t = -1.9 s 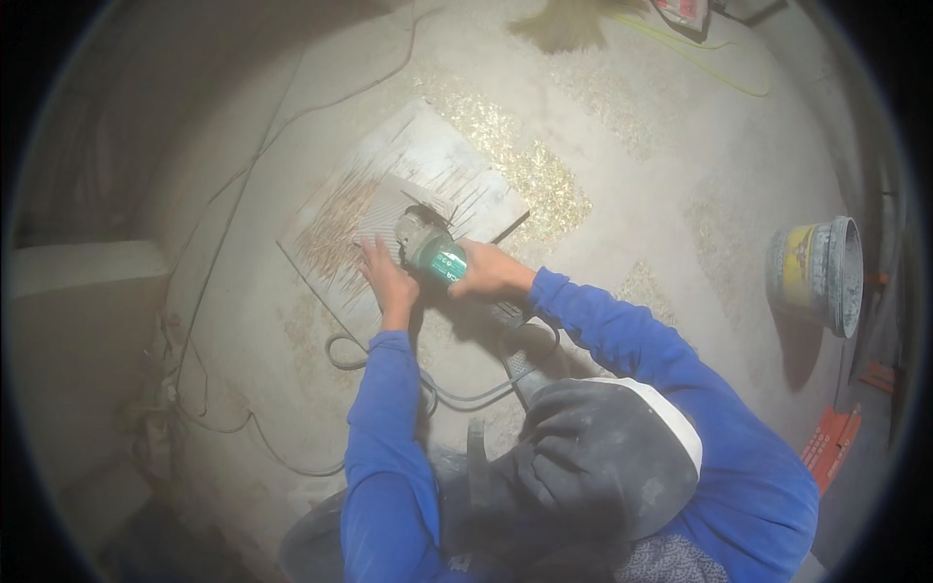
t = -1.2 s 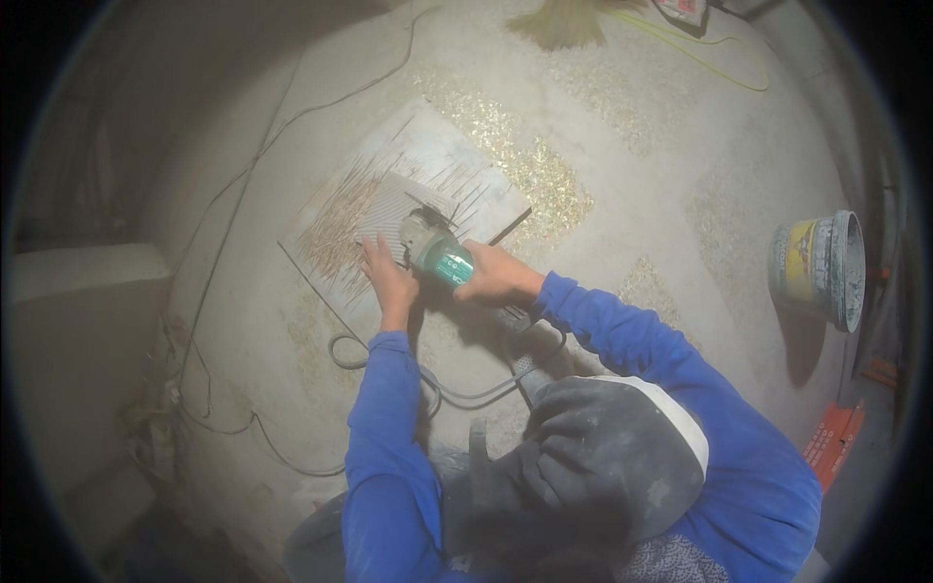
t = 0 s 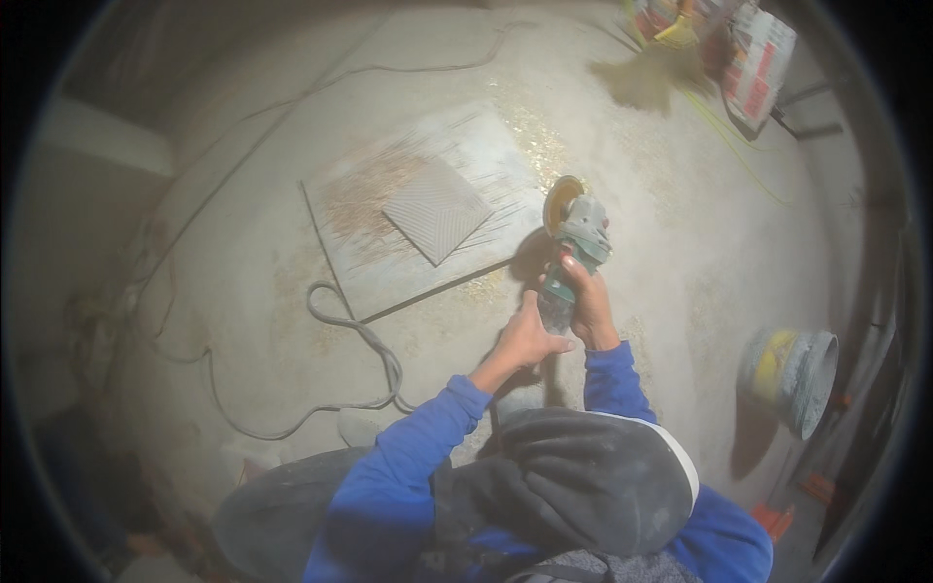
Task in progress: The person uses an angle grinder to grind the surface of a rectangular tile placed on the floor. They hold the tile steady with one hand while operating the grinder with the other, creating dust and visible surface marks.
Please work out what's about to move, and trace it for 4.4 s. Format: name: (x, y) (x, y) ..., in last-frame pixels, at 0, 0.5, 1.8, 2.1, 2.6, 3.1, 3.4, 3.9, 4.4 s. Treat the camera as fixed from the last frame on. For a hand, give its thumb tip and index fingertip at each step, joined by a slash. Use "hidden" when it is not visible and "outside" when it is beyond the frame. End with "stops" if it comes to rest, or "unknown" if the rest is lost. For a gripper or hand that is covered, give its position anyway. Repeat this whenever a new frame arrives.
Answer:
green angle grinder: (570, 262) (555, 260) (520, 260) (467, 257) (452, 260) (450, 261) (450, 262) (447, 263) (455, 259)
left hand: (573, 340)/(549, 290) (554, 329)/(527, 295) (536, 343)/(533, 310) (414, 262)/(386, 223) (415, 266)/(395, 226) (413, 269)/(397, 226) (409, 271)/(397, 227) (406, 269)/(398, 226) (419, 265)/(399, 227)
right hand: (569, 260)/(560, 250) (572, 248)/(565, 243) (506, 294)/(512, 256) (466, 294)/(484, 253) (456, 296)/(474, 265) stops

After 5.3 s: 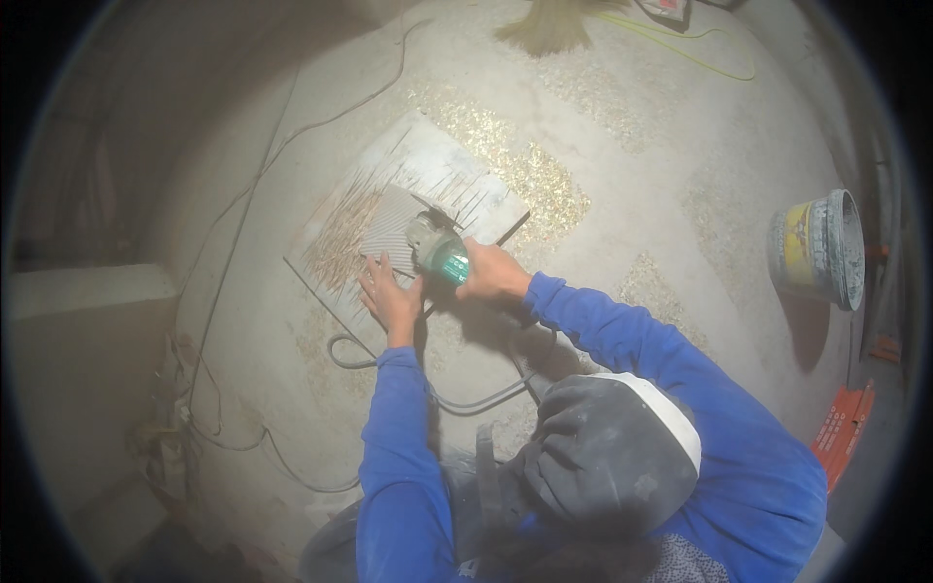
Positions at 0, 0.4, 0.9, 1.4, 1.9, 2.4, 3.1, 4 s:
green angle grinder: (446, 258) (443, 254) (445, 252) (446, 252) (451, 249) (447, 247) (446, 248) (531, 240)
right hand: (463, 293)/(471, 254) (459, 289)/(468, 255) (461, 289)/(471, 250) (466, 284)/(471, 247) (470, 281)/(477, 244) (467, 277)/(472, 244) (465, 280)/(470, 244) (531, 275)/(531, 237)

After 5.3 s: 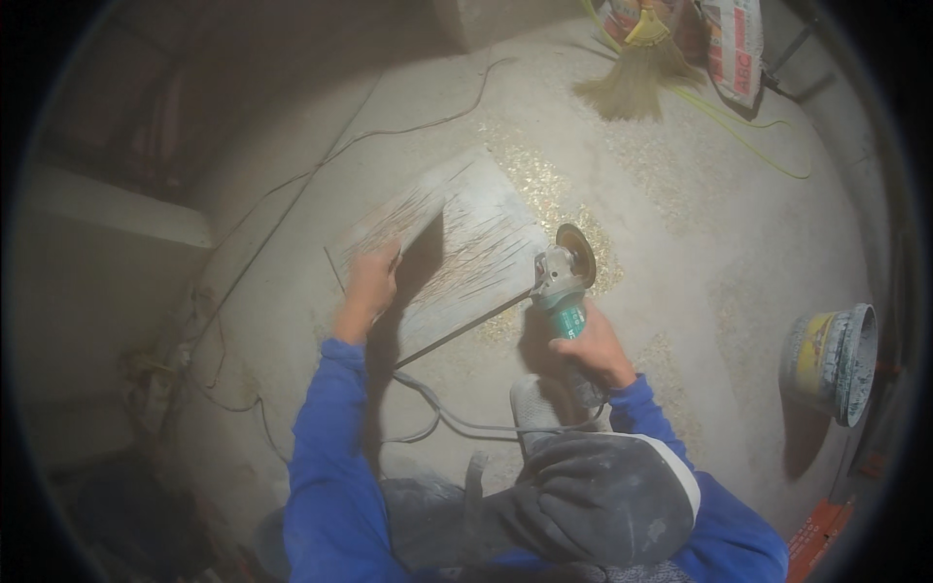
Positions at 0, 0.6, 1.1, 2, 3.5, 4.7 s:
green angle grinder: (566, 306) (542, 308) (486, 305) (480, 298) stops
small grey ribbed tile: (397, 236) (438, 262) (434, 264) hidden (435, 261) hidden
left hand: (394, 264)/(398, 243) (431, 314)/(436, 292) (435, 305)/(399, 276) unknown
right hand: (555, 343)/(565, 301) (538, 346)/(549, 300) (506, 339)/(510, 299) (496, 332)/(505, 297) (495, 342)/(505, 301) (492, 341)/(503, 302)

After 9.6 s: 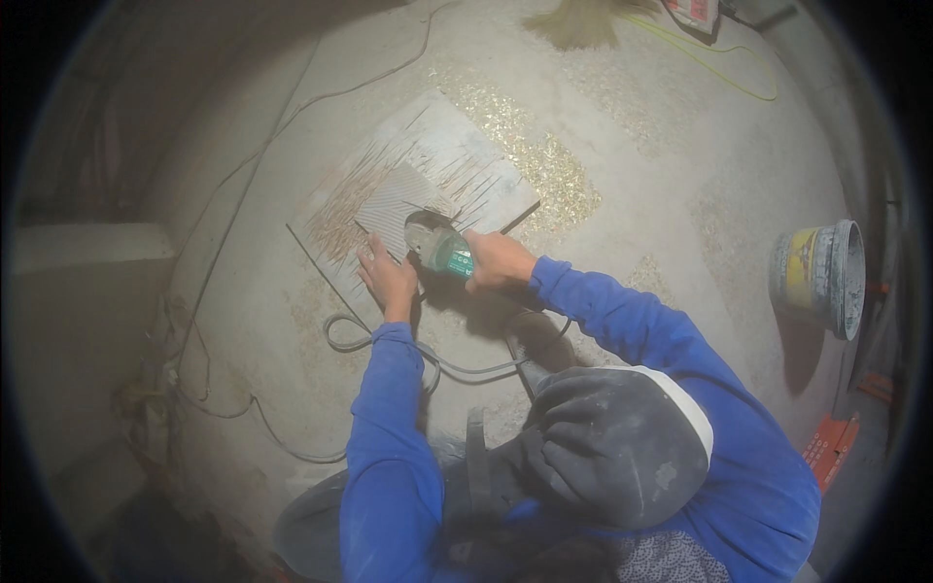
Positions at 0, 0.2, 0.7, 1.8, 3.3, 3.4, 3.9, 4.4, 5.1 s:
small grey ribbed tile: (405, 213) (405, 213) (406, 214) (404, 212) (416, 224) (419, 228) (424, 228) stops
left hand: (404, 260)/(371, 234) (404, 261)/(372, 234) (407, 256)/(371, 235) (407, 258)/(372, 235) (412, 267)/(382, 227) (418, 272)/(389, 236) (418, 270)/(396, 235) (421, 269)/(397, 233) (425, 268)/(398, 234)

